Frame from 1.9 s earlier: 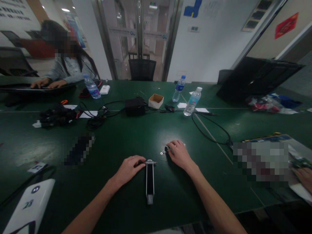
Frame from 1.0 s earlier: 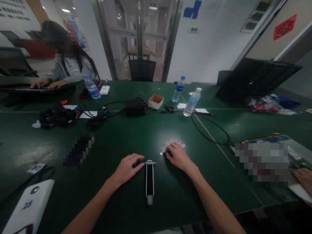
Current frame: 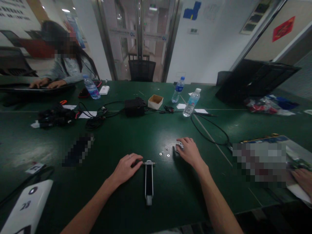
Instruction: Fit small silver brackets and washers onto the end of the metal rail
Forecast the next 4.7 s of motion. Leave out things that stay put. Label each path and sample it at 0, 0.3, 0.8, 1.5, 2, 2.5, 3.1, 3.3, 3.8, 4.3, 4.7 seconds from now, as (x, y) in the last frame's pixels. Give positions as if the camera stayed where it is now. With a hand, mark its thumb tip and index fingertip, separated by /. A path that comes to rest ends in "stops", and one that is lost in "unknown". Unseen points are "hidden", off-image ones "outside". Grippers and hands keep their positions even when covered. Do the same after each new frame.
small silver bracket: (180, 145) (179, 148) (178, 149) (144, 168) (141, 164) (138, 164) (139, 164) (140, 165) stops
left hand: (140, 163)/(143, 160) (140, 162)/(143, 159) (139, 162)/(143, 159) (143, 164)/(145, 160) (141, 163)/(142, 162) (138, 162)/(140, 162) (140, 162)/(140, 162) (140, 163)/(142, 163) (140, 167)/(142, 165) stops
right hand: (178, 146)/(177, 142) (179, 148)/(177, 146) (173, 150)/(177, 150) (148, 171)/(145, 172) (150, 166)/(147, 166) (158, 163)/(156, 165) (158, 165)/(156, 166) (157, 166)/(156, 166) (169, 154)/(170, 153) (175, 155)/(175, 154) (172, 155)/(175, 149)

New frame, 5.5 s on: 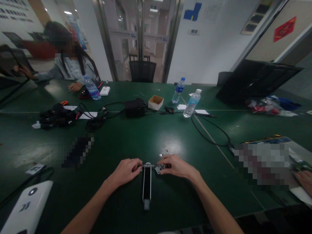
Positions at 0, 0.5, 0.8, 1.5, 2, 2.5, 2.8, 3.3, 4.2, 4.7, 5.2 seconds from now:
small silver washer: (168, 157) (168, 157) (168, 157) (168, 157) (168, 157) (168, 156) (166, 158) (156, 162) (156, 163) (155, 163) hidden
right hand: (161, 173)/(156, 167) (160, 172)/(156, 167) (160, 168)/(157, 165) (159, 162)/(157, 161) (171, 154)/(170, 155) (171, 159)/(168, 159) (168, 161)/(166, 161) (159, 165)/(157, 166) (158, 167)/(157, 167) (158, 166)/(157, 166) (163, 156)/(160, 155)

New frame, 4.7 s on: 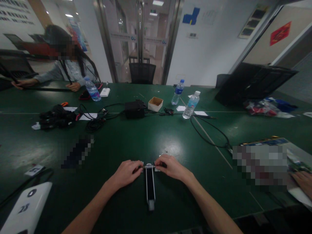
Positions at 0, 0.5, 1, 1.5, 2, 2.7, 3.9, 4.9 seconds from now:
small silver washer: (160, 155) (161, 155) (160, 156) (153, 162) (146, 172) hidden hidden hidden
left hand: (141, 170)/(143, 168) (140, 170)/(143, 167) (141, 169)/(143, 166) (143, 170)/(145, 165) (146, 173)/(147, 172) (142, 168)/(144, 167) stops
right hand: (158, 167)/(156, 167) (162, 157)/(159, 156) (161, 159)/(161, 158) (154, 163)/(153, 164) (146, 173)/(147, 172) (158, 159)/(157, 160) (158, 168)/(158, 168) (159, 166)/(158, 165)

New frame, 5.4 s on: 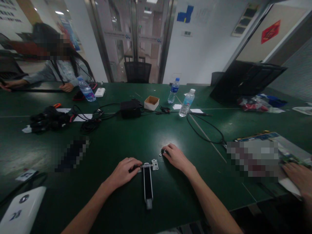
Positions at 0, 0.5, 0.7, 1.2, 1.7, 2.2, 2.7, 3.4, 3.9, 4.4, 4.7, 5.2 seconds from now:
small metal nut: (163, 151) (162, 154) (156, 160) (153, 162) hidden hidden hidden hidden hidden hidden hidden hidden
small metal nut: (160, 155) (160, 155) hidden hidden hidden hidden hidden hidden hidden hidden (161, 154) (145, 163)
right hand: (164, 153)/(162, 150) (163, 155)/(162, 155) (158, 164)/(157, 163) (156, 167)/(154, 167) (156, 165)/(153, 165) (155, 168)/(154, 166) (156, 168)/(153, 166) (156, 166)/(154, 164) (156, 166)/(154, 165) (158, 159)/(157, 158) (164, 155)/(162, 151) (149, 164)/(146, 163)

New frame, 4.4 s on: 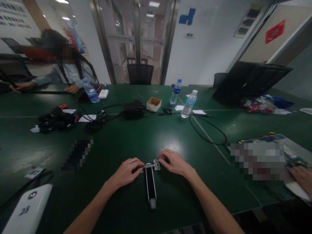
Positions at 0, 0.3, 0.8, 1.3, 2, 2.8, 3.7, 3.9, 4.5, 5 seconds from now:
small metal nut: hidden (163, 155) (148, 163) (144, 166) hidden hidden hidden hidden hidden hidden
right hand: (161, 160)/(160, 159) (166, 155)/(164, 152) (152, 164)/(148, 163) (151, 166)/(148, 163) (158, 167)/(157, 166) stops

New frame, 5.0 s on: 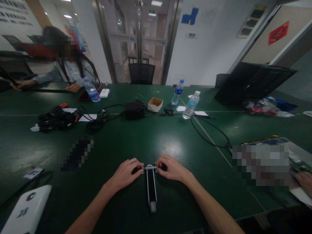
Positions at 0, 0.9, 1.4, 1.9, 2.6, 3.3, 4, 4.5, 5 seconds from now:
metal rail with black channel: (151, 187) (151, 187) (151, 187) (151, 187) (152, 186) (153, 189) (178, 160) (188, 144) (188, 131)
small silver bracket: (142, 170) (141, 170) (142, 170) (142, 170) (142, 170) (143, 170) (165, 151) (179, 136) (182, 125)
right hand: (159, 169)/(158, 168) (159, 169)/(157, 167) (159, 169)/(157, 167) (159, 169)/(158, 168) (158, 169)/(157, 167) (147, 179)/(148, 167) (174, 154)/(170, 147) (187, 139)/(183, 135) (187, 129)/(183, 124)

